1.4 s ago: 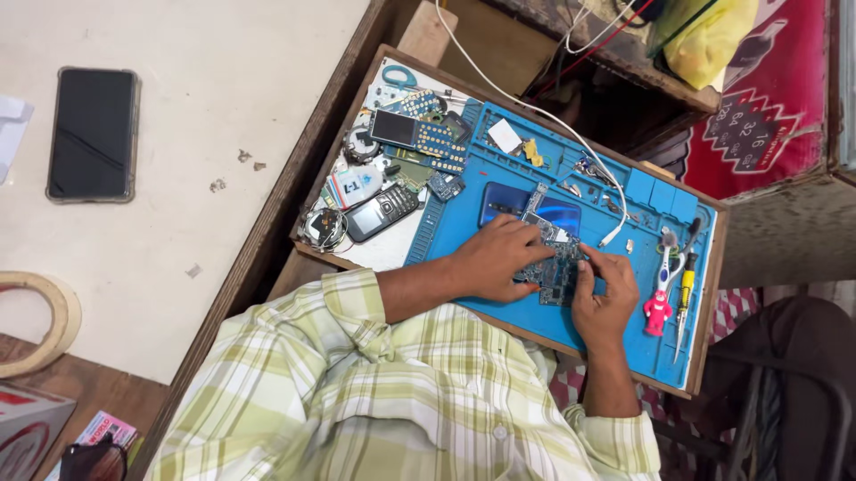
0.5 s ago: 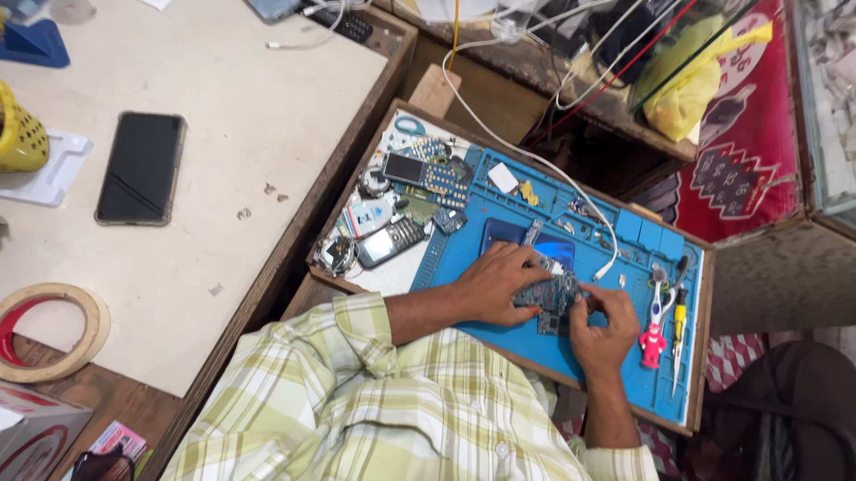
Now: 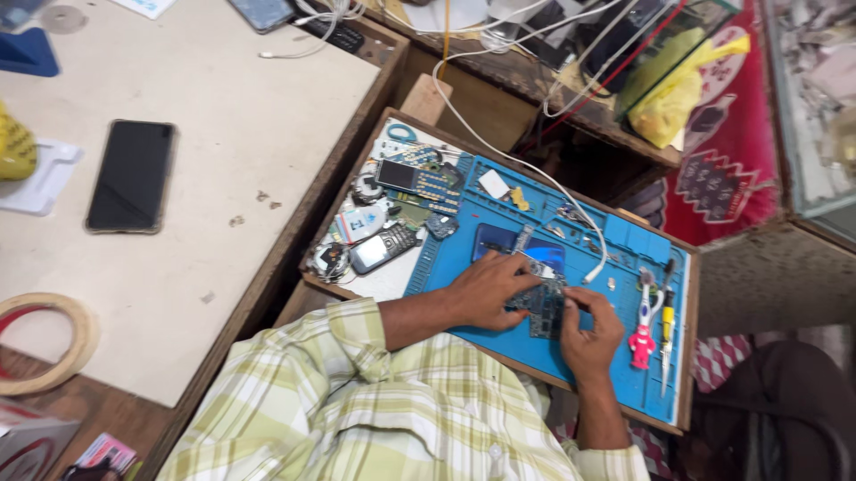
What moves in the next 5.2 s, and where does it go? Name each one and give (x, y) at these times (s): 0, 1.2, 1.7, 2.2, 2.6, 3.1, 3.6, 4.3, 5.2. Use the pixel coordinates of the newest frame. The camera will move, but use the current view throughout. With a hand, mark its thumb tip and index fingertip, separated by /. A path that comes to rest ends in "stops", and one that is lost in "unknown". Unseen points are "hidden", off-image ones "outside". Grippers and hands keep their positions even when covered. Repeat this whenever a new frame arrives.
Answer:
right hand: (569, 299)/(569, 289) (575, 300)/(587, 287) (565, 299)/(583, 280) (560, 298)/(569, 284) (566, 301)/(570, 280) (563, 300)/(573, 285) (565, 296)/(565, 287) (557, 297)/(559, 289) (553, 304)/(555, 297)

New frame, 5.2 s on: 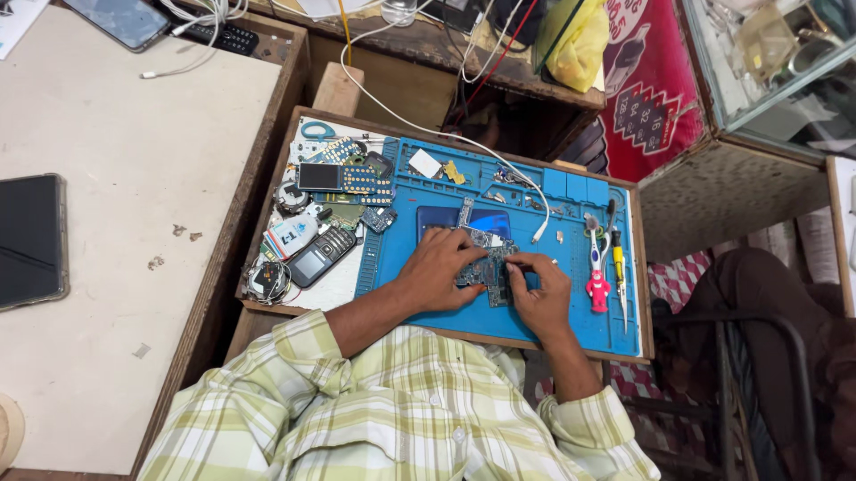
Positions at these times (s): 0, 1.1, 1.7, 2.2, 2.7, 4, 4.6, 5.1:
dark blue-green circuit board: (490, 271) (486, 275) (475, 281) (469, 280) (485, 280) (484, 277) stops
left hand: (479, 292)/(483, 255) (478, 295)/(483, 258) (472, 300)/(477, 263) (465, 301)/(469, 264) (477, 300)/(481, 262) stops
right hand: (512, 266)/(513, 258) (507, 269)/(506, 257) (496, 277)/(499, 270) (485, 281)/(490, 274) (500, 279)/(503, 272) stops

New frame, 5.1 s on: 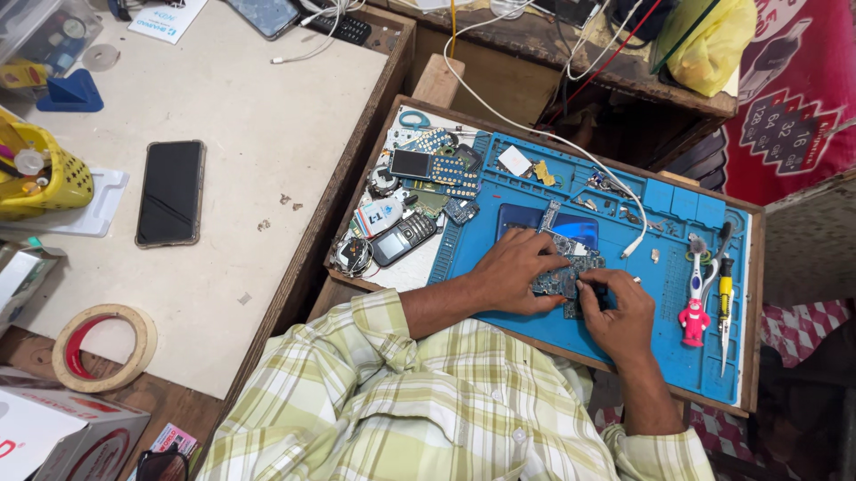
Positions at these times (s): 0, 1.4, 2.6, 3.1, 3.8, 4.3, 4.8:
right hand: (583, 284)/(587, 275) (587, 281)/(593, 274) (585, 276)/(588, 265) (588, 271)/(598, 258) (596, 273)/(610, 247) (590, 273)/(594, 260) (589, 275)/(593, 267)

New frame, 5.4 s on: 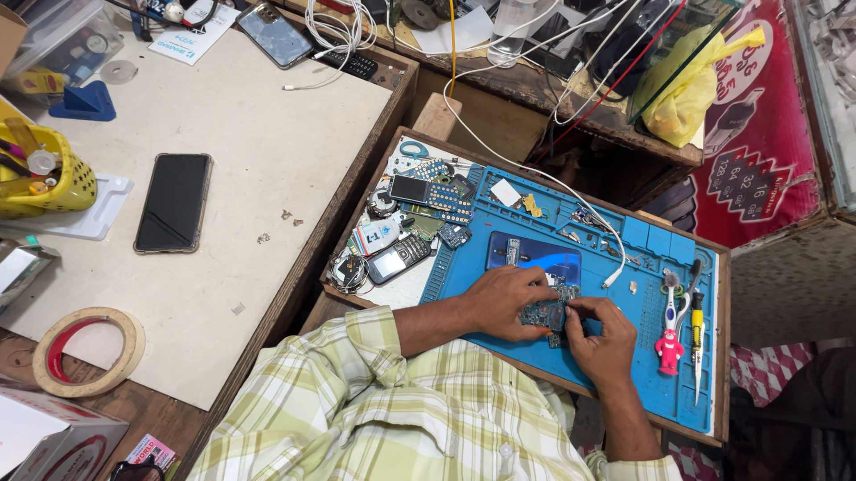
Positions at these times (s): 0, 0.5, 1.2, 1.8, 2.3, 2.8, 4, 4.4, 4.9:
left hand: (543, 335)/(552, 298) (542, 336)/(553, 299) (542, 336)/(552, 300) (547, 338)/(557, 301) (549, 337)/(556, 301) (551, 336)/(557, 299) (552, 298)/(556, 277) (546, 273)/(552, 264) (547, 271)/(552, 263)

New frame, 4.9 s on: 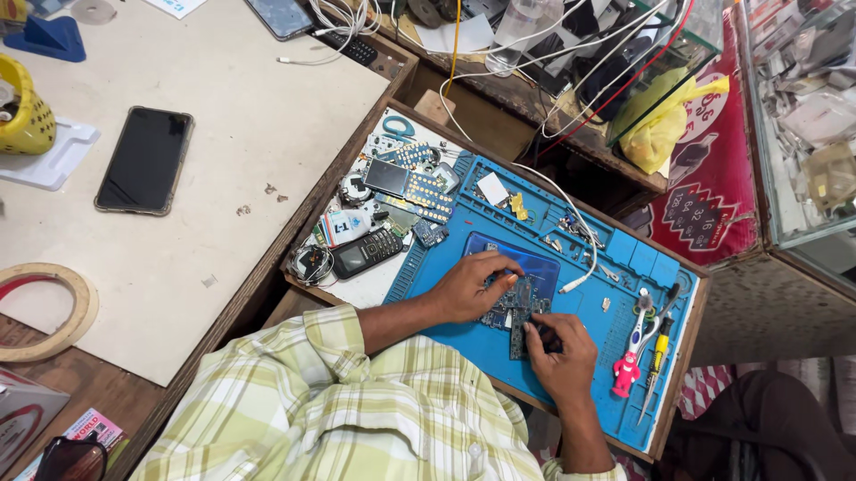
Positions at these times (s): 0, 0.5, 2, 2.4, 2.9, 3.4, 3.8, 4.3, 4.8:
dark blue-green circuit board: (519, 310) (517, 304) (517, 328) (514, 319) (517, 330) (521, 329) (521, 329) (511, 335) (511, 328)
left hand: (514, 280)/(519, 272) (510, 273)/(513, 269) (510, 321)/(522, 301) (509, 317)/(522, 296) (508, 330)/(527, 314) (512, 333)/(539, 311) (513, 334)/(538, 314) (503, 340)/(526, 319) (500, 331)/(520, 310)
right hand: (529, 325)/(537, 316) (528, 323)/(535, 313) (541, 329)/(549, 322) (537, 323)/(544, 314) (537, 321)/(543, 314) (542, 326)/(547, 324) (542, 325)/(549, 324) (531, 340)/(537, 337) (521, 336)/(529, 333)

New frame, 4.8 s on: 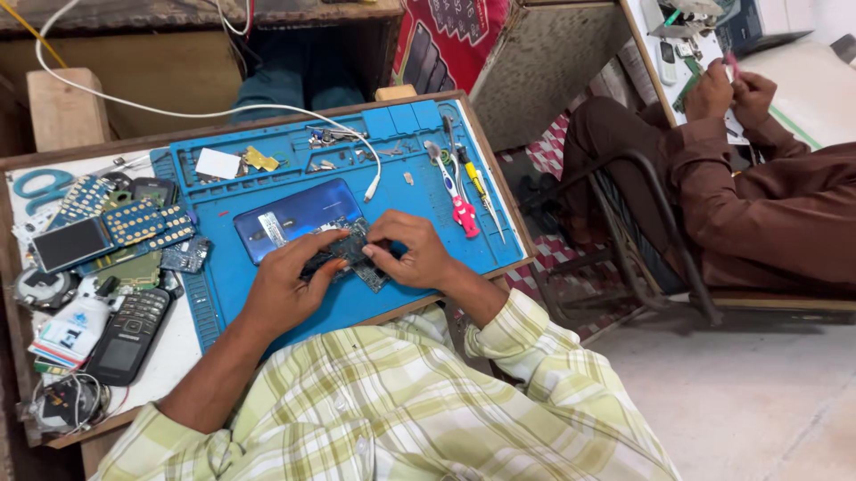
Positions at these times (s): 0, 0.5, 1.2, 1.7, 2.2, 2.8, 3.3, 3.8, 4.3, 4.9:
dark blue-green circuit board: (353, 253) (361, 242) (366, 241) (367, 241) (365, 239) (365, 240) (366, 239) (358, 242) (366, 251) (365, 246)
left hand: (344, 265)/(345, 233) (354, 254)/(352, 218) (362, 254)/(360, 216) (368, 275)/(363, 209) (358, 259)/(360, 210) (363, 258)/(359, 209) (364, 260)/(358, 208) (359, 250)/(338, 201) (352, 267)/(332, 217) (353, 255)/(319, 203)
right hand: (368, 249)/(372, 241) (380, 234)/(381, 226) (380, 240)/(387, 237) (383, 235)/(389, 233) (382, 238)/(381, 232) (381, 237)/(381, 228) (382, 231)/(381, 225) (395, 216)/(391, 212) (433, 199)/(425, 180) (457, 202)/(444, 180)

